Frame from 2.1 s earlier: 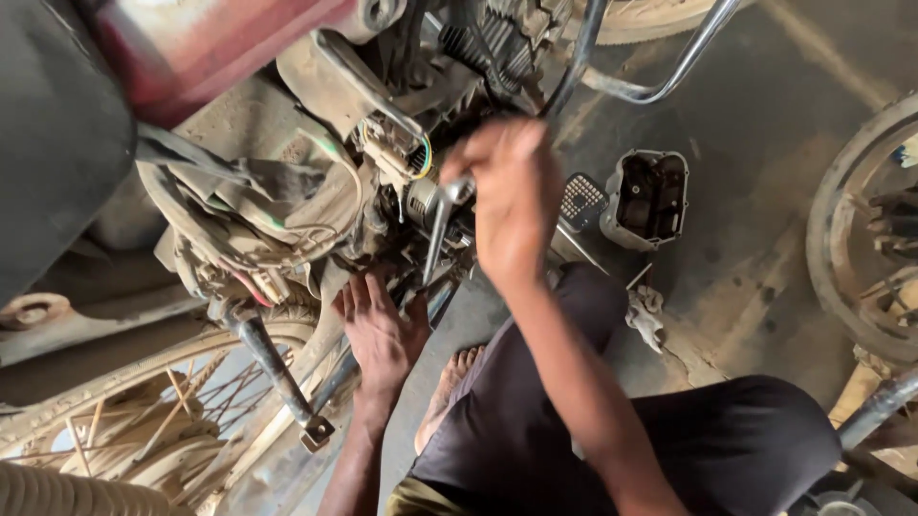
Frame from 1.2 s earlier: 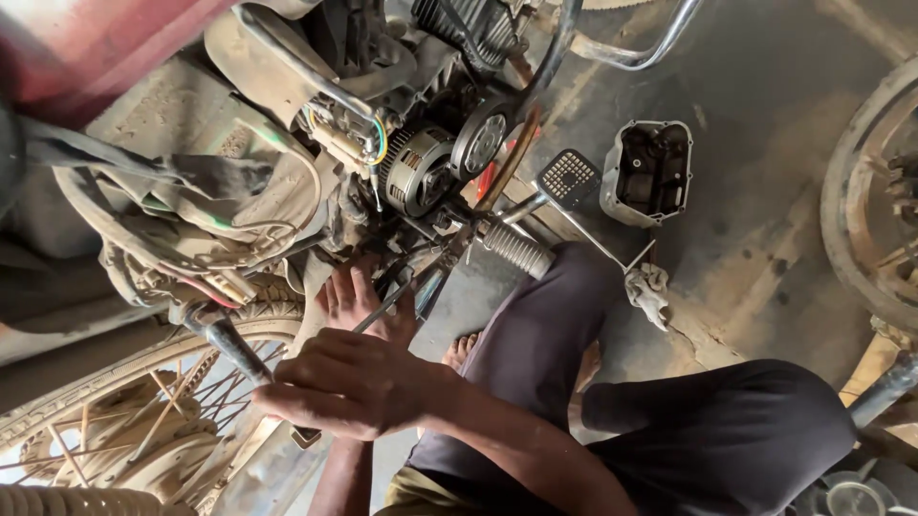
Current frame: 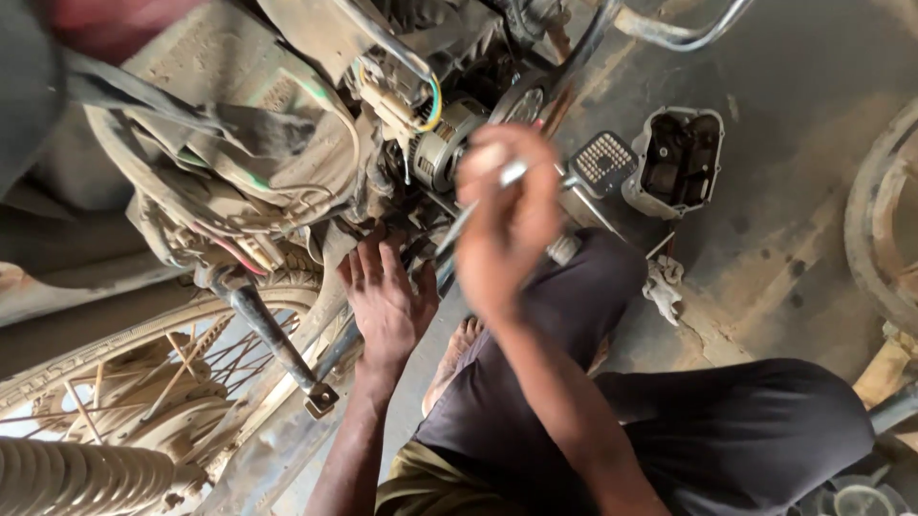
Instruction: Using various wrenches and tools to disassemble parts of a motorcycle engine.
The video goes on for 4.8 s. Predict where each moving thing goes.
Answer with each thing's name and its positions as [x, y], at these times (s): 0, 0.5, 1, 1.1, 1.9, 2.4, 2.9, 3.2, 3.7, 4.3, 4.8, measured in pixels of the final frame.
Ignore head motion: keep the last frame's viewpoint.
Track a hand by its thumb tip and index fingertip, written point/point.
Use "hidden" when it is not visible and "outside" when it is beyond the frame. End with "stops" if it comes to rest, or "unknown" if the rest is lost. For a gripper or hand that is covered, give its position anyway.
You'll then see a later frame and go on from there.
silver ring spanner: [462, 222] [367, 323] [510, 193] [508, 188] [469, 274] [414, 210] [447, 276] [513, 211] [353, 317] [512, 212] [338, 314]
left hand: [419, 276]/[388, 239] [430, 267]/[396, 233] [426, 267]/[397, 231] [426, 266]/[398, 231] [432, 279]/[400, 233] [429, 265]/[397, 234] [413, 284]/[383, 240] [422, 262]/[398, 228] [432, 266]/[395, 232] [426, 264]/[398, 229] [376, 249]/[345, 231]
right hand: [483, 166]/[489, 143] [272, 397]/[250, 393] [570, 116]/[582, 94] [565, 106]/[569, 88] [443, 252]/[446, 226] [391, 190]/[388, 172] [352, 298]/[347, 246] [602, 133]/[590, 124] [284, 376]/[221, 395] [580, 155]/[588, 152] [324, 382]/[260, 375]

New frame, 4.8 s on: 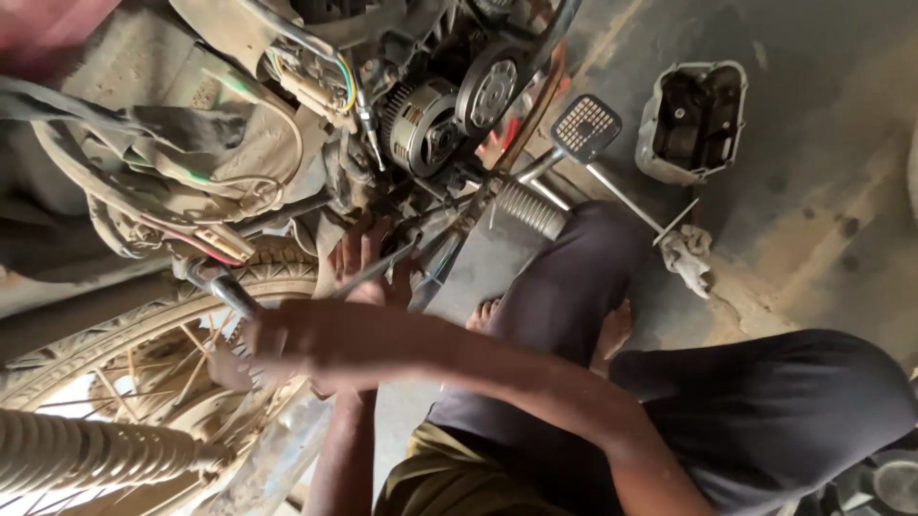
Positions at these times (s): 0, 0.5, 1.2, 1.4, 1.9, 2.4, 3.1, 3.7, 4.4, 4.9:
silver ring spanner: [333, 298] [452, 205] [494, 168] [396, 199] [329, 330] [445, 187] [326, 316] [466, 198] [337, 308] [482, 185]
left hand: [367, 234]/[334, 218] [418, 247]/[389, 209] [414, 240]/[391, 209] [410, 246]/[387, 211] [402, 263]/[366, 227] [384, 258]/[360, 226] [406, 271]/[363, 224] [393, 258]/[365, 226] [399, 261]/[356, 231] [396, 256]/[373, 223]
right hand: [324, 363]/[259, 357] [452, 168]/[464, 145] [551, 81]/[564, 80] [401, 152]/[412, 116] [278, 390]/[223, 370] [495, 97]/[504, 65] [275, 327]/[252, 336] [533, 115]/[515, 116] [297, 320]/[285, 308] [548, 116]/[522, 119]

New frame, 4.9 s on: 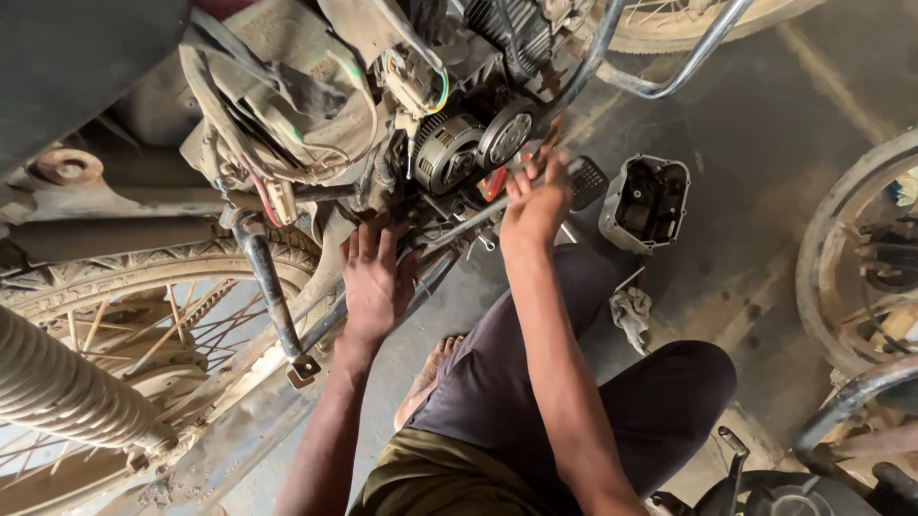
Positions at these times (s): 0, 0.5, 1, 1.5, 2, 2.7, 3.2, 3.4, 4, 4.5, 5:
silver ring spanner: [496, 208] [372, 296] [493, 207] [363, 304] [407, 298] [415, 227] [416, 270] [498, 203] [357, 299] [492, 199] [361, 258]
right hand: [563, 160]/[540, 158] [322, 294]/[291, 278] [562, 147]/[552, 146] [307, 315]/[282, 293] [404, 310]/[377, 293] [433, 199]/[429, 174] [390, 258]/[393, 262] [565, 146]/[555, 125] [298, 339]/[251, 326] [547, 131]/[545, 116] [338, 287]/[320, 237]

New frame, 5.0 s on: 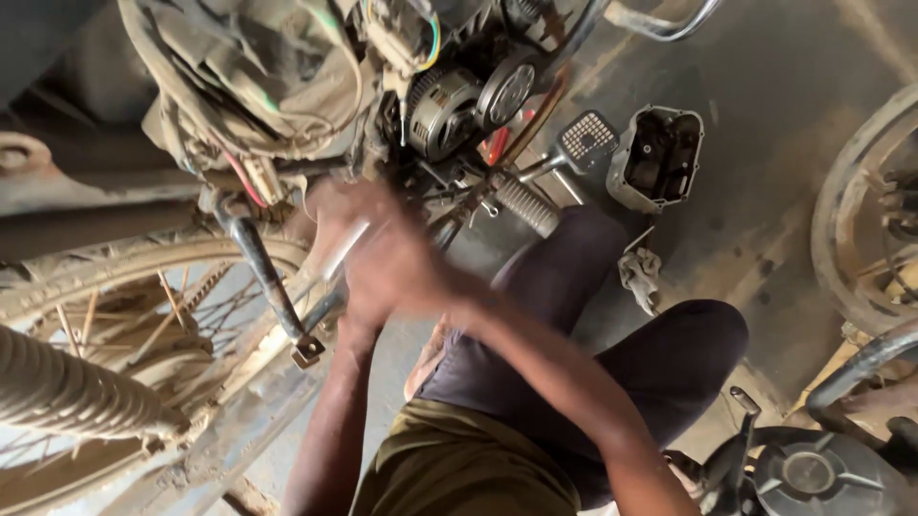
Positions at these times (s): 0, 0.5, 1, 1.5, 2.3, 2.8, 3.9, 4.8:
silver ring spanner: [359, 241] [476, 193] [430, 169] [370, 278] [500, 173] [368, 279] [397, 207] [506, 174]
left hand: [426, 246]/[392, 196] [420, 236]/[398, 195] [420, 236]/[407, 201] [432, 244]/[395, 196] [433, 227]/[410, 199] [432, 232]/[408, 197] [413, 226]/[387, 199] [432, 227]/[406, 195]
right hand: [336, 272]/[313, 220] [498, 149]/[516, 110] [400, 183]/[423, 142] [319, 294]/[294, 269] [564, 91]/[561, 91] [312, 323]/[261, 314] [365, 208]/[366, 154] [566, 107]/[576, 101]

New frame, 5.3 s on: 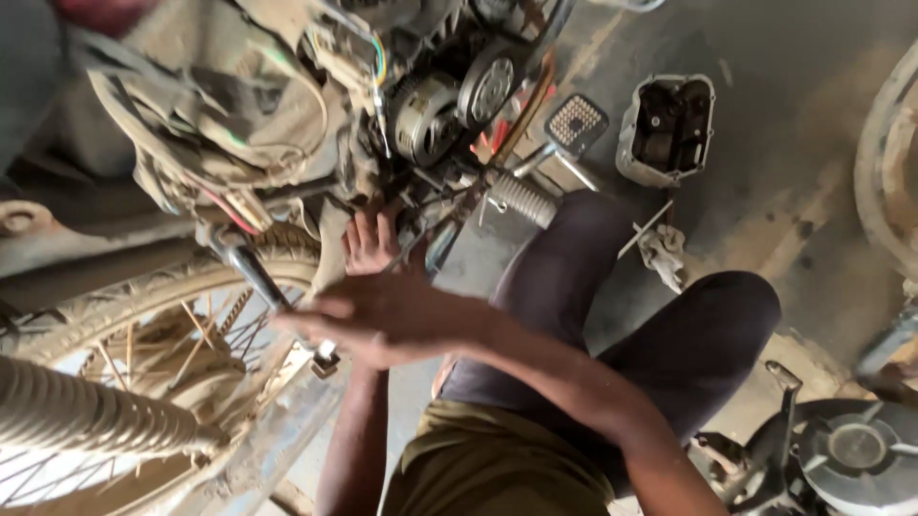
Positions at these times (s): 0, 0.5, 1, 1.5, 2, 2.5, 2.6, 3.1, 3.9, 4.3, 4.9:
silver ring spanner: [363, 297] [485, 169] [364, 289] [484, 184] [454, 169] [443, 257] [470, 219] [483, 184] [438, 244] [470, 183] [365, 300]
left hand: [427, 241]/[389, 206] [422, 229]/[391, 199] [421, 238]/[379, 213] [426, 236]/[392, 202] [419, 239]/[390, 203] [414, 244]/[382, 214] [422, 244]/[391, 208] [422, 239]/[394, 211] [408, 252]/[384, 219] [414, 236]/[385, 210] [417, 237]/[390, 207]
right hand: [346, 332]/[281, 325] [540, 100]/[538, 70] [348, 305]/[332, 277] [518, 138]/[490, 124] [446, 155]/[419, 140] [409, 250]/[402, 226] [473, 195]/[462, 153] [534, 119]/[515, 115] [411, 232]/[409, 216] [516, 106]/[503, 103] [321, 357]/[282, 350]

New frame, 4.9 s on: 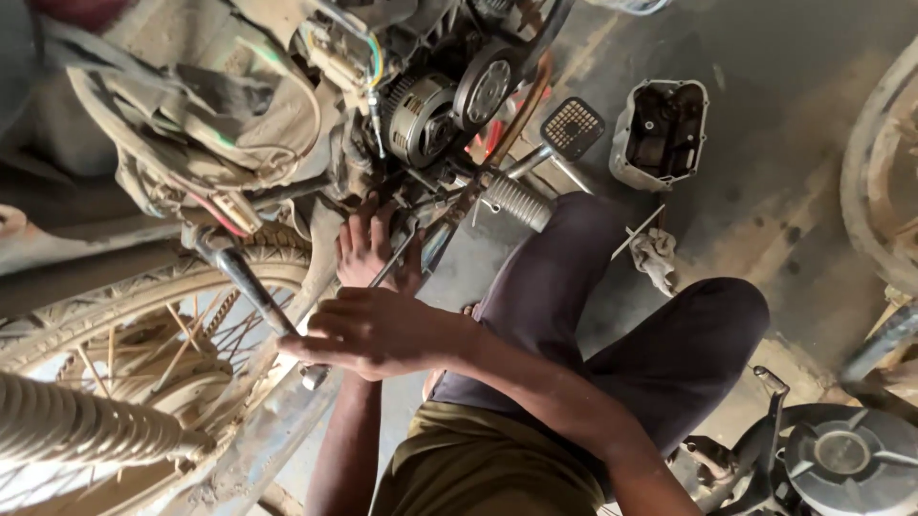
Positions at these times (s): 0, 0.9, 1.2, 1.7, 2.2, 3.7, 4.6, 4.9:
silver ring spanner: [363, 297] [454, 205] [471, 190] [479, 168] [372, 304] [416, 322] [633, 330] [647, 341]
left hand: [416, 234]/[389, 202] [415, 244]/[382, 209] [420, 237]/[388, 203] [415, 233]/[390, 204] [421, 242]/[387, 199] [427, 270]/[384, 224] [413, 228]/[421, 224] [410, 220]/[418, 223]
right hand: [317, 354]/[277, 347] [469, 152]/[453, 133] [530, 108]/[511, 104] [516, 101]/[492, 93] [329, 334]/[293, 328] [396, 348]/[373, 341] [745, 324]/[725, 297] [759, 337]/[738, 312]

